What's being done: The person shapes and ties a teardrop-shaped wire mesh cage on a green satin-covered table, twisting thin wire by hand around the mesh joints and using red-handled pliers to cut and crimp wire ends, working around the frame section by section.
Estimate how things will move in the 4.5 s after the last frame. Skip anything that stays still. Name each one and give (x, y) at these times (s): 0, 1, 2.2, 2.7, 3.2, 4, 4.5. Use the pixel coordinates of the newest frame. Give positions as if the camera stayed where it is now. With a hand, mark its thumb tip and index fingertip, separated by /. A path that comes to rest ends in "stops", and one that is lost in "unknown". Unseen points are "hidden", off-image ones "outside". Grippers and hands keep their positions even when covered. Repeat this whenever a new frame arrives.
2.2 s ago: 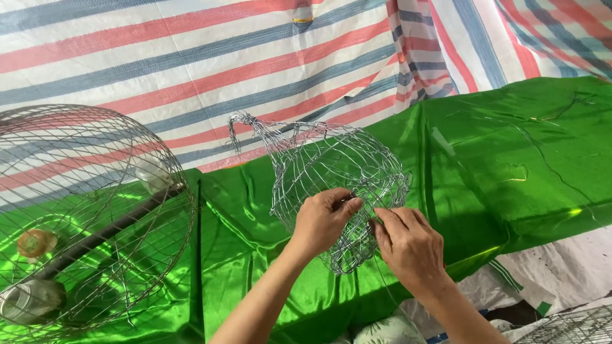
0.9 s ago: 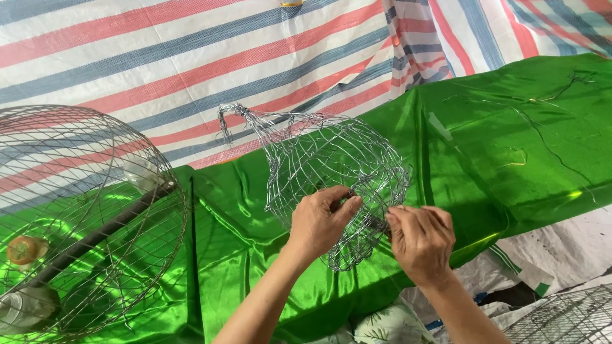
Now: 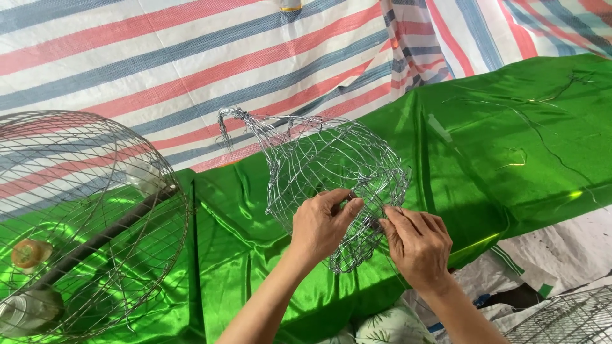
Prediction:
teardrop-shaped silver wire mesh cage: (335, 175) (327, 177) (326, 179) (326, 172) (319, 164) (317, 187) (311, 180)
left hand: (360, 200)/(353, 197) (345, 192)/(343, 190) (344, 202)/(342, 206) (342, 203)/(343, 209) (338, 194)/(337, 196) (338, 199)/(338, 204) (327, 206)/(330, 212)
right hand: (382, 221)/(387, 207) (388, 216)/(384, 198) (380, 234)/(380, 214) (379, 231)/(377, 211) (375, 218)/(372, 211) (449, 283)/(442, 270) (374, 233)/(374, 224)

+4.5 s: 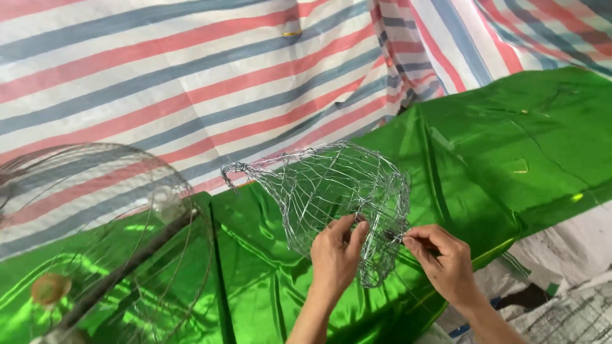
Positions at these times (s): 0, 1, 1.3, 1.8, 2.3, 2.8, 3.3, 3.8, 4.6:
teardrop-shaped silver wire mesh cage: (342, 199) (326, 195) (326, 190) (328, 190) (331, 184) (338, 182) (337, 184) stops
long thin silver wire strand: hidden (403, 277) (413, 272) (430, 262) (448, 248) (466, 234) (484, 220) hidden hidden
left hand: (362, 223)/(363, 228) (336, 223)/(332, 210) (353, 227)/(331, 196) (349, 227)/(333, 204) (339, 213)/(337, 203) (373, 215)/(351, 206) (359, 210)/(349, 210) (355, 212)/(345, 211) (354, 220)/(345, 214)
right hand: (407, 245)/(406, 236) (397, 224)/(391, 217) (389, 208)/(382, 199) (382, 202)/(374, 201) (387, 192)/(382, 191) (389, 181)/(380, 172) (383, 182)/(379, 169) (397, 204)/(396, 186) (392, 216)/(394, 185)

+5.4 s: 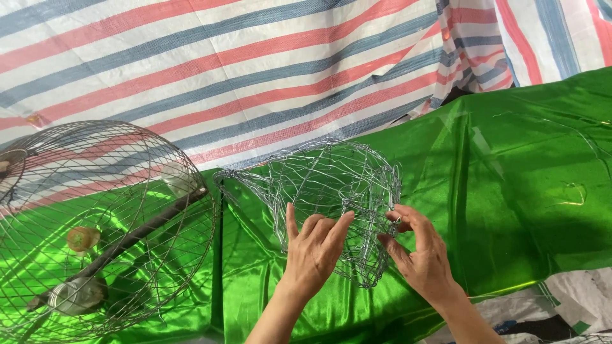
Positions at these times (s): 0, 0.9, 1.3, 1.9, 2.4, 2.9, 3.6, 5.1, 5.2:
long thin silver wire strand: hidden hidden (486, 264) (488, 253) (480, 232) (482, 223) (471, 265) (462, 285) (460, 286)
left hand: (334, 228)/(347, 214) (335, 222)/(327, 203) (336, 222)/(342, 207) (360, 229)/(354, 196) (357, 218)/(353, 193) (352, 201)/(350, 195) (323, 236)/(350, 204) (368, 212)/(378, 191) (369, 217)/(371, 194)
right hand: (383, 241)/(397, 209) (380, 264)/(380, 241) (394, 253)/(390, 239) (399, 235)/(394, 218) (400, 215)/(397, 207) (402, 247)/(408, 244) (377, 242)/(397, 192) (365, 250)/(369, 250) (364, 249)/(368, 247)

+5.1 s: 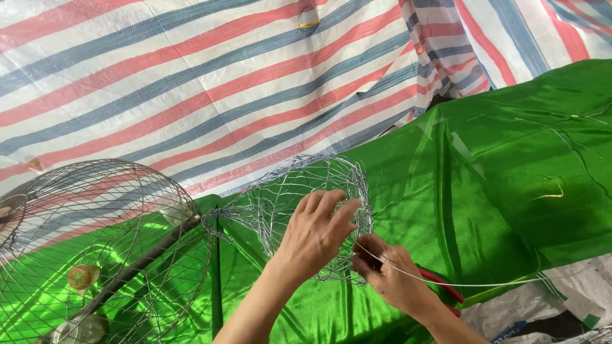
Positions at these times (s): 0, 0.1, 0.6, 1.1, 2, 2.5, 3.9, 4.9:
long thin silver wire strand: (445, 284) (444, 285) (443, 305) (447, 277) (461, 259) (464, 251) (460, 232) (371, 193)
left hand: (351, 222)/(356, 201) (353, 227)/(351, 205) (346, 230)/(347, 212) (348, 229)/(343, 207) (345, 226)/(336, 211) (369, 256)/(347, 242) (344, 250)/(351, 250) (340, 256)/(341, 268)
right hand: (353, 259)/(357, 259) (352, 259)/(356, 256) (352, 260)/(353, 257) (352, 261)/(349, 259) (369, 248)/(360, 237) (375, 242)/(364, 228) (372, 248)/(358, 248) (355, 242)/(368, 232)

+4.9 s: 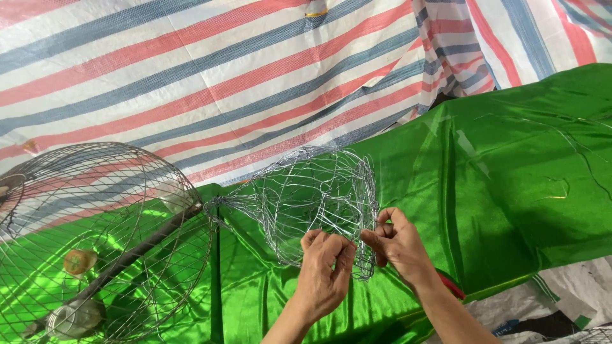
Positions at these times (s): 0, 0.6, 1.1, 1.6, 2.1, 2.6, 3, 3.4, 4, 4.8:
long thin silver wire strand: (381, 186) (416, 217) hidden hidden hidden hidden hidden hidden hidden hidden
left hand: (350, 248)/(350, 260) (338, 234)/(330, 257) (345, 226)/(330, 250) (358, 222)/(352, 236) (351, 201)/(341, 219) (356, 208)/(342, 224) (345, 245)/(348, 253) (354, 242)/(355, 246) (346, 261)/(336, 252) (349, 261)/(349, 257)
right hand: (363, 235)/(375, 226) (384, 245)/(383, 226) (349, 297)/(344, 294) (342, 288)/(351, 297) (363, 253)/(364, 268) (327, 296)/(328, 302) (339, 277)/(337, 286) (369, 229)/(355, 230) (365, 221)/(358, 225) (363, 221)/(359, 198)

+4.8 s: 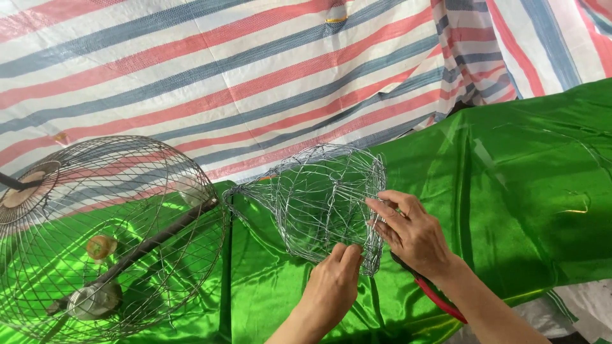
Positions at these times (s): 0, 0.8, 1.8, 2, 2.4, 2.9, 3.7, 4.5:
teardrop-shaped silver wire mesh cage: (323, 203) (327, 204) (329, 210) (329, 209) (328, 212) stops
long thin silver wire strand: hidden (272, 267) (257, 243) (274, 206) (276, 182) hidden hidden (351, 239)
left hand: (357, 261)/(357, 257) (319, 268)/(337, 261) (314, 259)/(326, 254) (310, 251)/(321, 245) (310, 224)/(312, 231) (316, 232)/(310, 226) (319, 234)/(316, 226) (328, 235)/(317, 226)
right hand: (373, 223)/(370, 199) (370, 217)/(369, 204) (375, 232)/(366, 223) (371, 238)/(367, 226) (370, 241)/(368, 227) (372, 245)/(369, 246) (368, 251)/(367, 255) (393, 261)/(385, 255)

